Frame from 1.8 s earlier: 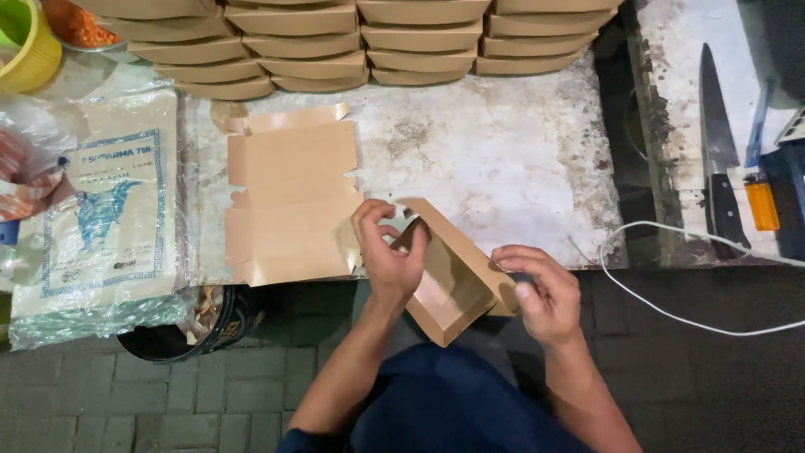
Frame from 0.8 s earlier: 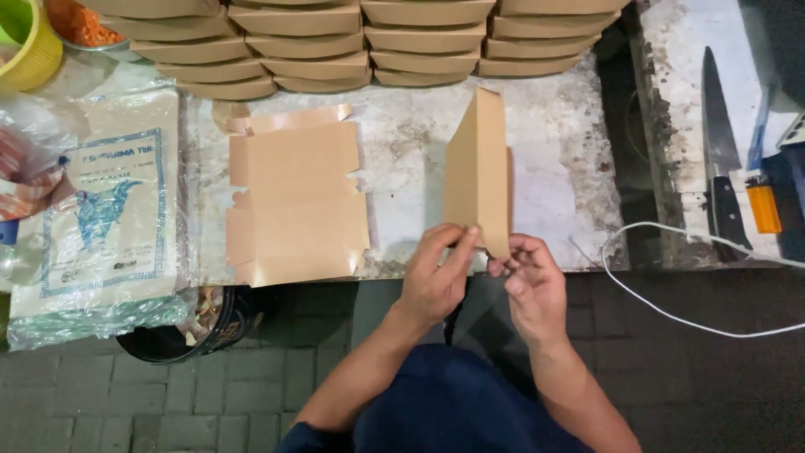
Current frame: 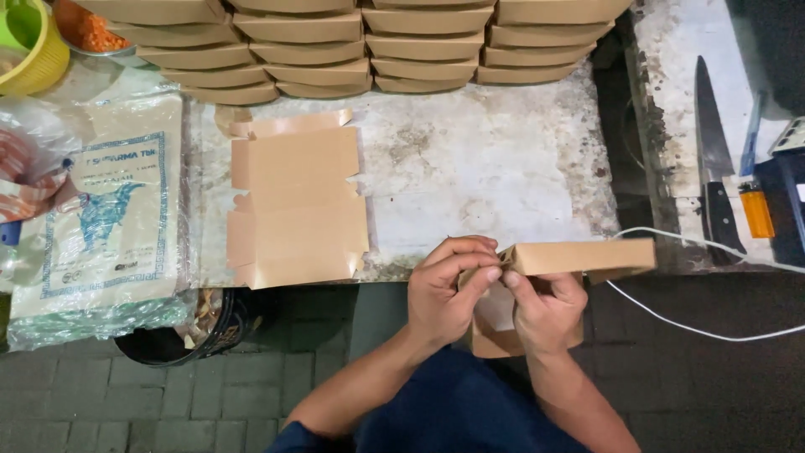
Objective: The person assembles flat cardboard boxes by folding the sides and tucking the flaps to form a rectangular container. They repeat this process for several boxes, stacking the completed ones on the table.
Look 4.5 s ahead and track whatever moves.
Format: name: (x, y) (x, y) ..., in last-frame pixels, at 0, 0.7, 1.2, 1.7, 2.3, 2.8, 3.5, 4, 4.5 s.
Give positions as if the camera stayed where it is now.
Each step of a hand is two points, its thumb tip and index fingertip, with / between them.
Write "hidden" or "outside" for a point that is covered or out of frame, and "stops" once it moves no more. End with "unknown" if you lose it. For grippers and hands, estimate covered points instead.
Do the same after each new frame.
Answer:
folded brown cardboard box: (553, 279) (552, 266) (539, 273) (472, 246) (475, 239) (491, 222) (494, 229) (489, 216) outside
left hand: (499, 267)/(497, 263) (502, 271)/(504, 271) (502, 271)/(500, 264) (424, 226)/(409, 194) (438, 262)/(437, 229) (461, 270)/(453, 239) (492, 286)/(470, 259) (462, 273)/(450, 218) outside
right hand: (508, 275)/(522, 268) (508, 276)/(525, 262) (503, 277)/(514, 254) (512, 274)/(528, 238) (493, 259)/(529, 218) (470, 272)/(475, 260) (491, 300)/(503, 235) (508, 330)/(517, 266) (507, 334)/(500, 324)

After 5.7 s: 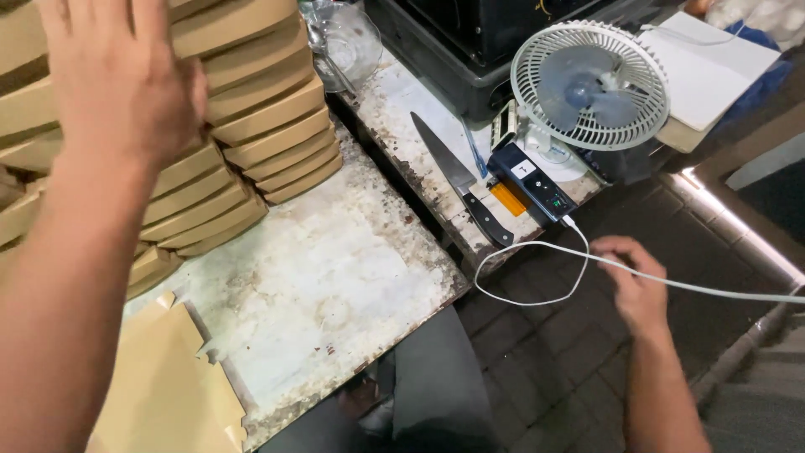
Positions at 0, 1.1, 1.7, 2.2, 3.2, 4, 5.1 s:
brown cardboard box blank: (163, 390) (163, 390) (163, 390) (163, 390) (163, 390) (124, 424) (233, 347)
right hand: (606, 256)/(597, 248) (593, 136)/(593, 118) (603, 136)/(604, 118) (635, 133)/(666, 113) (639, 219)/(637, 214) (333, 374)/(327, 372) (345, 344)/(349, 319)

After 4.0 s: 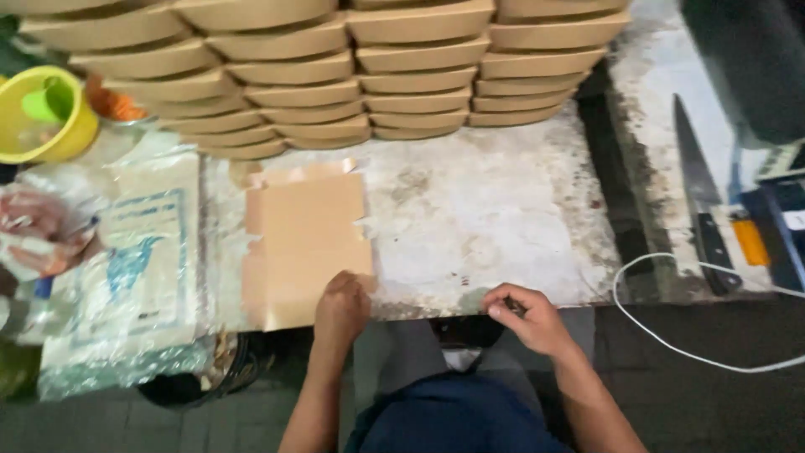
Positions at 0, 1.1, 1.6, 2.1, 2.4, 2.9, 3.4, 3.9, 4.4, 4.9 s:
brown cardboard box blank: (307, 245) (426, 236) (459, 233) (465, 221) (467, 214) (464, 236) (465, 246) (468, 225) (467, 221) (456, 216)
left hand: (362, 292)/(359, 287) (479, 330)/(469, 310) (404, 279)/(389, 262) (436, 272)/(439, 262) (437, 269)/(441, 251) (445, 296)/(443, 288) (513, 291)/(505, 288) (479, 289)/(479, 291) (482, 293)/(481, 296) (476, 293)/(478, 281)
right hand: (490, 306)/(483, 301) (487, 284)/(498, 264) (529, 279)/(526, 269) (495, 287)/(493, 261) (493, 285)/(492, 252) (552, 308)/(548, 287) (511, 324)/(509, 307) (494, 303)/(501, 304) (486, 305)/(496, 300) (493, 293)/(500, 286)

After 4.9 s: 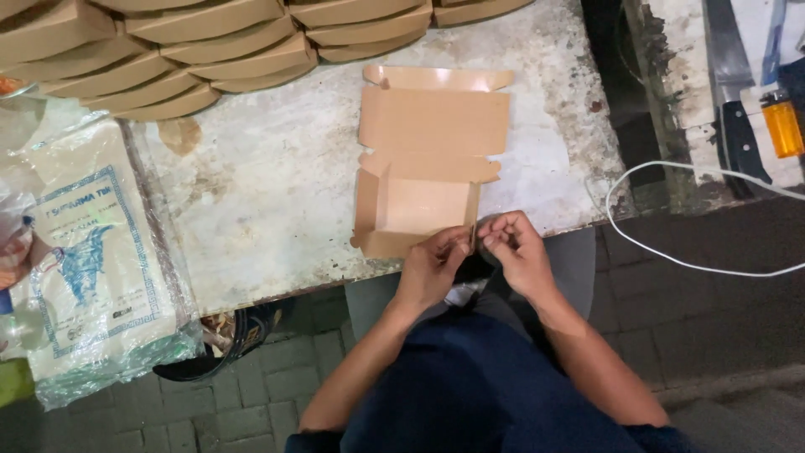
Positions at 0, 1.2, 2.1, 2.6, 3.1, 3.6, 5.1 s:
brown cardboard box blank: (428, 166) (470, 165) (395, 246) (394, 248) (391, 253) (370, 252) (407, 234)
left hand: (465, 244)/(467, 229) (461, 248)/(463, 241) (480, 250)/(486, 248) (486, 255)/(495, 245) (485, 258)/(492, 240) (449, 233)/(455, 221) (455, 239)/(453, 243)
right hand: (485, 237)/(492, 229) (479, 270)/(481, 263) (494, 249)/(500, 247) (491, 246)/(503, 229) (494, 243)/(501, 237) (490, 242)/(494, 230) (469, 247)/(481, 246)

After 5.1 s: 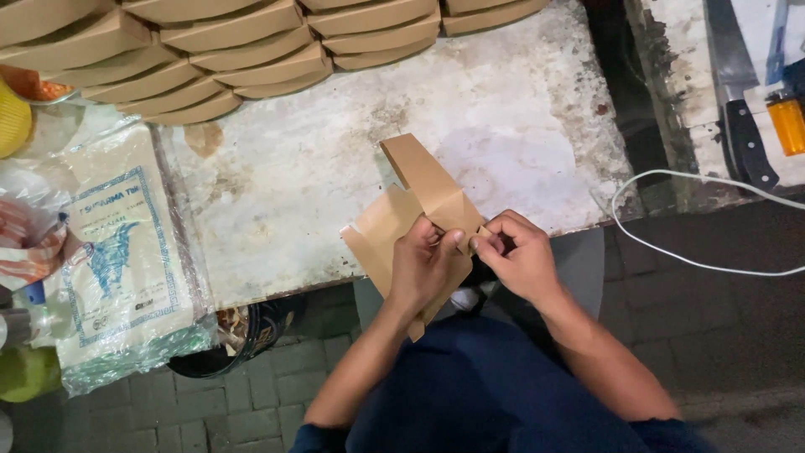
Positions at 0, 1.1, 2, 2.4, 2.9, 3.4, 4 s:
brown cardboard box blank: (413, 226) (404, 215) (419, 177) (421, 197) (428, 218) (428, 221) (430, 230)
left hand: (459, 230)/(457, 235) (465, 250)/(462, 253) (473, 220)/(463, 192) (461, 240)/(463, 228) (453, 237)/(456, 229) (446, 237)/(446, 225) (448, 243)/(447, 228)
right hand: (474, 240)/(485, 239) (523, 208)/(524, 188) (461, 271)/(497, 231) (484, 239)/(511, 208) (477, 239)/(472, 236) (470, 239)/(461, 240) (464, 257)/(465, 245)

